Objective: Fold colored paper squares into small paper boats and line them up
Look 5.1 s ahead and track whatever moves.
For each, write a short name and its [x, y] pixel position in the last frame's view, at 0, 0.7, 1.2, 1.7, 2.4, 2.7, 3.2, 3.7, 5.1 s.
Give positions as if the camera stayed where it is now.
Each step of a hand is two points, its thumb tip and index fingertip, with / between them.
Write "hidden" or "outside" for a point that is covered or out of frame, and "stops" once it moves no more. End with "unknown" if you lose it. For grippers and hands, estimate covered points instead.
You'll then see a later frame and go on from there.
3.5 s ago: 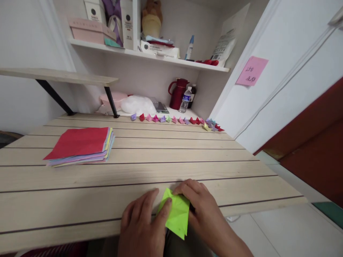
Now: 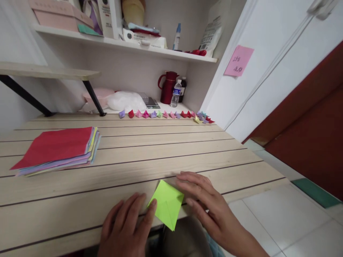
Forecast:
left hand: [133, 225]/[156, 205] [132, 225]/[155, 203] [133, 225]/[155, 202] [132, 227]/[155, 204] [131, 228]/[156, 205] [135, 227]/[155, 205] [143, 215]/[164, 200] [146, 215]/[159, 206] [142, 213]/[164, 189]
right hand: [188, 202]/[174, 186] [175, 230]/[165, 194] [176, 212]/[172, 200] [177, 209]/[167, 197] [174, 214]/[171, 193] [173, 213]/[172, 209] [165, 190]/[171, 196] [161, 184]/[166, 184] [173, 211]/[166, 192]

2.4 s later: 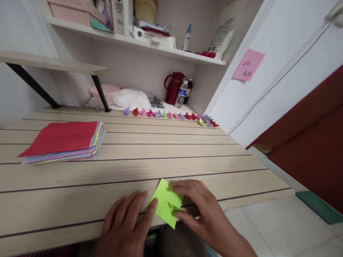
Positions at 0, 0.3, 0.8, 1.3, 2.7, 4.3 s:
lime green folded paper: [167, 203] [166, 203] [169, 205] [168, 204] [167, 201] [176, 212]
left hand: [131, 225]/[156, 203] [134, 224]/[156, 204] [143, 213]/[165, 200] [146, 212]/[159, 205] [142, 210]/[166, 189] [162, 195]/[160, 202]
right hand: [175, 214]/[173, 192] [174, 213]/[174, 209] [167, 190]/[172, 196] [163, 183]/[168, 183] [173, 212]/[168, 192] [210, 230]/[203, 213]

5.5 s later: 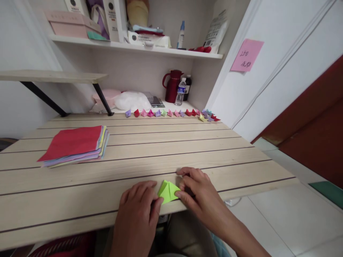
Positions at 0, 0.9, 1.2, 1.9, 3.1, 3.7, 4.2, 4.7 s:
lime green folded paper: [168, 192] [170, 190] [172, 191] [164, 205] [163, 204] [162, 208] [163, 209] [163, 212]
left hand: [155, 197]/[158, 201] [159, 211]/[176, 195] [154, 213]/[172, 195] [146, 222]/[155, 203] [157, 200]/[157, 202] [162, 201]/[171, 216] [160, 201]/[164, 198] [160, 199]/[169, 196]
right hand: [180, 191]/[181, 193] [178, 190]/[172, 180] [187, 199]/[178, 178] [178, 215]/[169, 208] [183, 197]/[172, 209] [164, 193]/[156, 183] [168, 201]/[157, 184] [165, 219]/[156, 184]

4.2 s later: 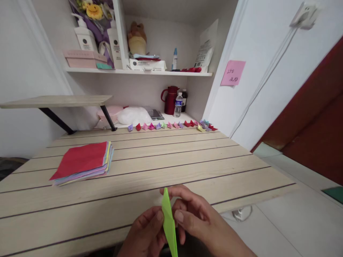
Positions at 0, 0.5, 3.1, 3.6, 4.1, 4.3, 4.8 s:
lime green folded paper: [169, 221] [170, 224] [170, 213] [175, 221] [167, 208] [167, 209] [173, 211]
right hand: [173, 212]/[162, 197] [171, 229]/[161, 196] [172, 210]/[166, 216] [176, 217]/[183, 220] [177, 202]/[175, 207] [175, 205]/[172, 209] [183, 205]/[174, 206]

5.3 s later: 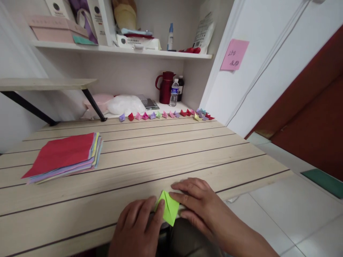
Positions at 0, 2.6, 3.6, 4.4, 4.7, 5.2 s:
right hand: [180, 211]/[168, 195] [175, 216]/[168, 211] [182, 224]/[168, 213] [184, 215]/[169, 209] stops

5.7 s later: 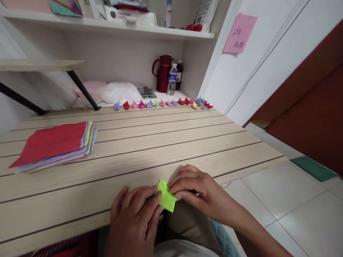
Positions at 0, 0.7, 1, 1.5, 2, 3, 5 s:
lime green folded paper: [167, 196] [166, 193] [165, 194] [166, 195] [166, 194] [166, 194] [177, 195]
left hand: [155, 205]/[164, 194] [155, 200]/[159, 197] [155, 197]/[157, 195] [156, 193]/[155, 197] [156, 191]/[152, 192] [150, 193]/[158, 188] unknown
right hand: [174, 197]/[168, 196] [172, 190]/[171, 191] [171, 188]/[173, 190] [168, 182]/[173, 186] [169, 182]/[174, 186] [169, 181]/[175, 186] [175, 195]/[177, 195]

